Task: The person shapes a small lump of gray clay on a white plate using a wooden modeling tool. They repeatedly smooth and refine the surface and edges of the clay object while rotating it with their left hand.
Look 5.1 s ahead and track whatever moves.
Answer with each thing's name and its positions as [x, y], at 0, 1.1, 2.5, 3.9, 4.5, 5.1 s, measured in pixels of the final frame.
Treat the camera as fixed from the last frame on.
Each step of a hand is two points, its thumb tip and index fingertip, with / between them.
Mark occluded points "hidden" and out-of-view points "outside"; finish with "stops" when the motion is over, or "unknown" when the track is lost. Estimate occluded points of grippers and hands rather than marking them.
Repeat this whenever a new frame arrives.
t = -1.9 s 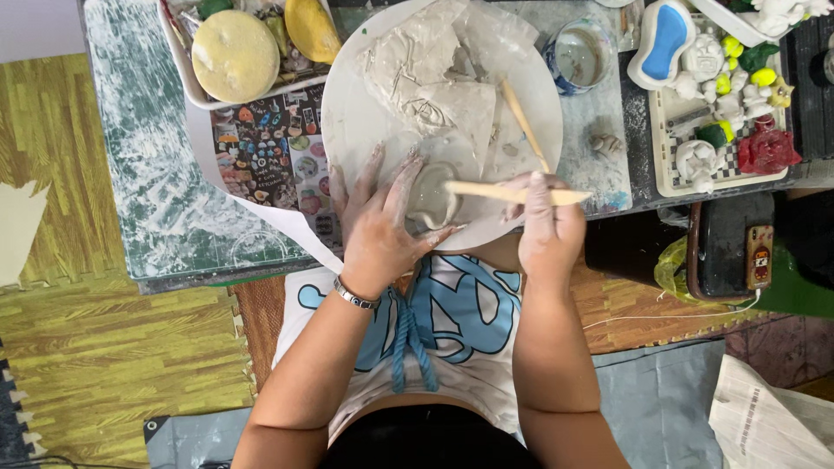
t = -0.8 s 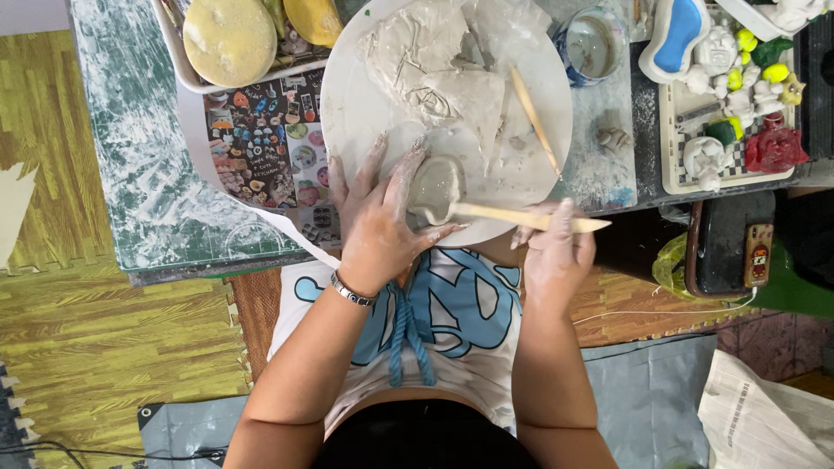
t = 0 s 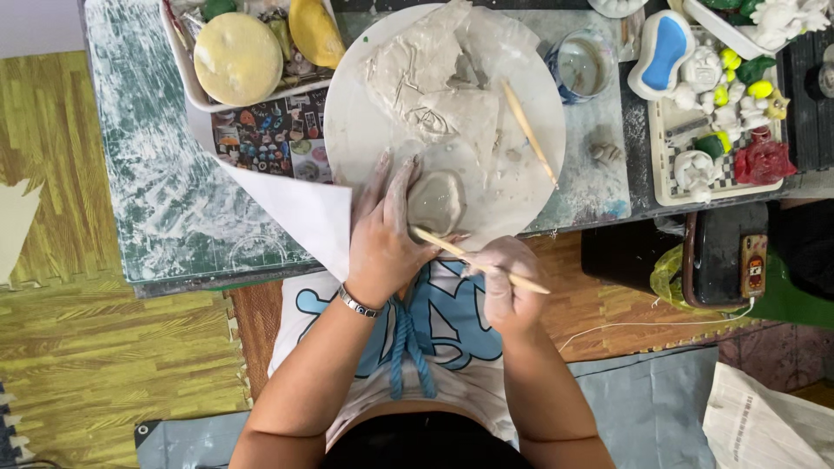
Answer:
wooden modeling tool with a flat blade: [480, 261] [484, 265] [459, 263] [490, 244] [503, 232] [518, 220]
left hand: [463, 240]/[409, 159] [457, 242]/[411, 161] [459, 242]/[414, 171] [458, 241]/[420, 171] [463, 240]/[423, 171] [456, 243]/[425, 177]
right hand: [502, 264]/[488, 259] [498, 270]/[487, 264] [455, 276]/[458, 262] [505, 250]/[491, 239] [521, 239]/[504, 227] [537, 232]/[516, 220]

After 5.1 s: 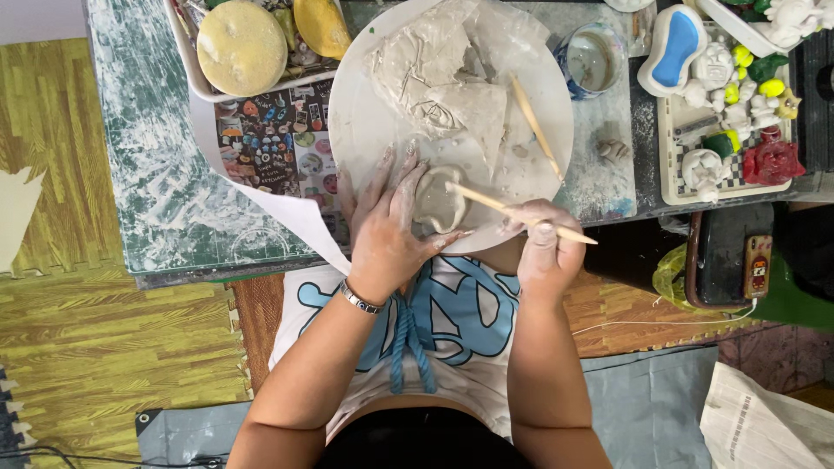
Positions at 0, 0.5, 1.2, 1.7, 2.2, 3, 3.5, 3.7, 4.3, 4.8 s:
wooden modeling tool with a flat blade: [521, 214] [514, 214] [500, 218] [510, 193] [500, 229] [510, 220] [503, 236] [497, 216] [508, 209] [497, 205]
right hand: [541, 226]/[519, 213] [530, 230]/[512, 216] [515, 219]/[498, 214] [546, 180]/[523, 188] [497, 227]/[497, 221] [520, 226]/[507, 215] [517, 237]/[500, 229] [508, 225]/[497, 214] [533, 211]/[509, 206] [538, 190]/[511, 200]

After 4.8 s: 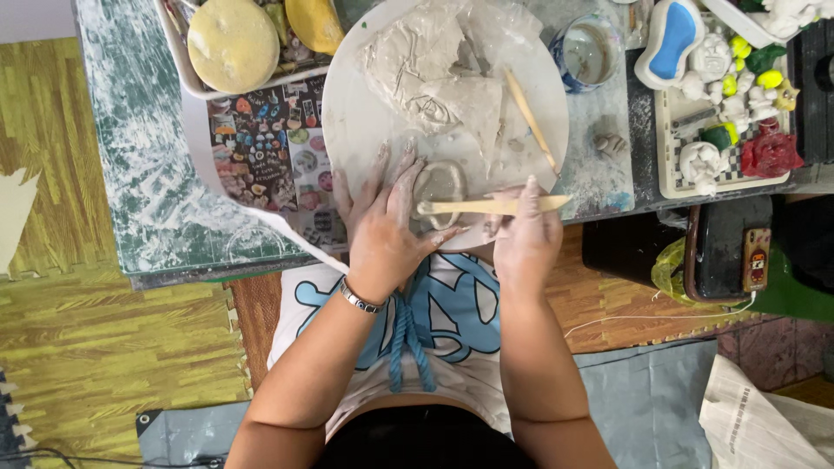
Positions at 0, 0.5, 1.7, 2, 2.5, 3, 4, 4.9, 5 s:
wooden modeling tool with a flat blade: [495, 206] [506, 223] [490, 210] [487, 210] [490, 208] [487, 211] [551, 249] [531, 216] [539, 221]
small gray heart-shaped clay dish: [439, 194] [421, 192] [432, 214] [433, 212] stops
left hand: [453, 233]/[419, 170] [450, 237]/[388, 144] [416, 258]/[429, 167] [422, 243]/[427, 170] [425, 245]/[428, 173] [421, 243]/[427, 171] [424, 249]/[428, 172] stops
right hand: [536, 190]/[510, 201] [527, 253]/[500, 227] [443, 251]/[482, 224] [436, 242]/[477, 223] [452, 236]/[484, 220] [450, 240]/[479, 227] [589, 270]/[542, 243] [576, 202]/[540, 211] [579, 214]/[547, 216]

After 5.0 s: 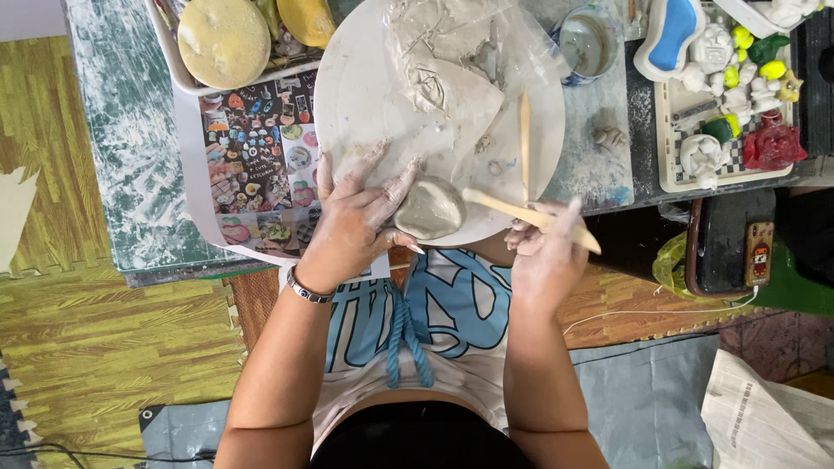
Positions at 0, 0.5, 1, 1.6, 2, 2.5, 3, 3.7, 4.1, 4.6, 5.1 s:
wooden modeling tool with a flat blade: [532, 218] [510, 262] [497, 262] [465, 215] [505, 236] [506, 237] [475, 214] [454, 221] [474, 216] [479, 204] [496, 228]
left hand: [417, 248]/[417, 170] [419, 247]/[417, 170] [422, 244]/[417, 169] [428, 240]/[425, 172] [434, 250]/[423, 173] [435, 251]/[422, 171] [424, 246]/[428, 174] [435, 248]/[417, 182] [424, 248]/[424, 184] [427, 245]/[423, 182] [389, 231]/[385, 171]
right hand: [573, 211]/[540, 212] [501, 274]/[499, 253] [481, 280]/[483, 259] [423, 243]/[449, 228] [448, 258]/[483, 237] [450, 262]/[485, 236] [416, 241]/[455, 216] [406, 257]/[439, 233] [412, 251]/[452, 223] [416, 239]/[452, 210] [449, 261]/[479, 240]

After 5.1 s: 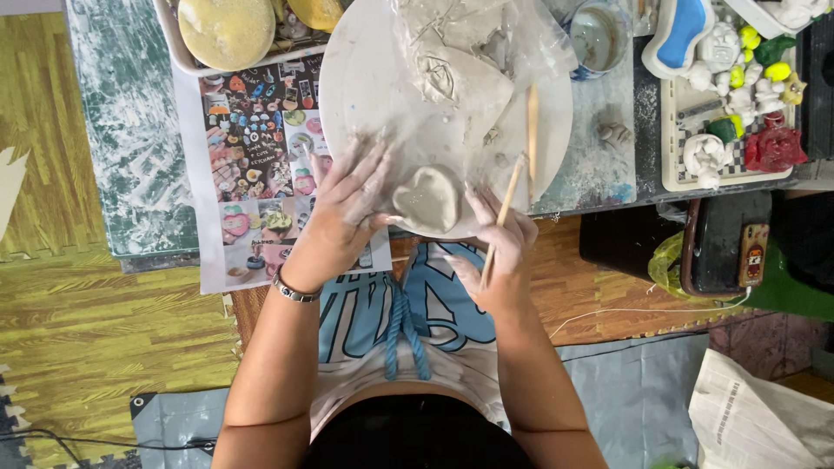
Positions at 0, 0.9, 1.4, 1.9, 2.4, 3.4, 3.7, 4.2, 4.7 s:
wooden modeling tool with a flat blade: [502, 221] [525, 253] [464, 225] [459, 220] [499, 225] [462, 268] [496, 256] [469, 243] [482, 251]
small gray heart-shaped clay dish: [426, 199] [406, 185] stops
left hand: [392, 222]/[390, 161] [435, 222]/[372, 146] [438, 231]/[356, 166] [437, 233]/[358, 169] [433, 236]/[361, 158] [435, 240]/[365, 161] [432, 244]/[363, 161] [429, 238]/[361, 153] [430, 238]/[364, 154]
right hand: [453, 254]/[484, 234] [536, 286]/[505, 236] [426, 253]/[453, 226] [403, 259]/[442, 228] [483, 261]/[483, 229] [453, 267]/[456, 263] [478, 254]/[495, 247] [464, 264]/[460, 241] [466, 257]/[465, 244]

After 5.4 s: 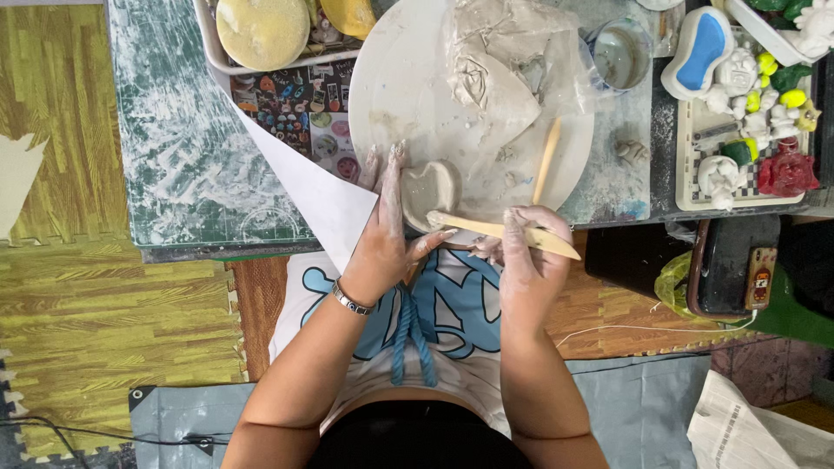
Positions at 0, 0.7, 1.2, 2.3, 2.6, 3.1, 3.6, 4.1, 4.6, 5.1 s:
wooden modeling tool with a flat blade: [506, 233] [518, 246] [517, 240] [466, 228] [464, 224] [464, 246] [485, 245] [445, 226] [462, 257] [513, 205]
small gray heart-shaped clay dish: [429, 194] [428, 194] [424, 196] [424, 194] [424, 194] [426, 196] [418, 194] [413, 198] [420, 202] [442, 211]
left hand: [451, 238]/[393, 157] [450, 237]/[392, 157] [439, 215]/[389, 162] [419, 220]/[387, 158] [421, 222]/[388, 160] [419, 223]/[391, 159] [384, 205]/[378, 156] [386, 202]/[387, 161] [395, 218]/[387, 168] [430, 214]/[422, 169]
right hand: [514, 222]/[525, 214] [522, 243]/[533, 231] [525, 251]/[521, 234] [434, 252]/[458, 248] [424, 261]/[455, 240] [423, 290]/[452, 265] [442, 261]/[476, 258] [409, 236]/[440, 228] [421, 271]/[453, 262] [469, 216]/[498, 203]

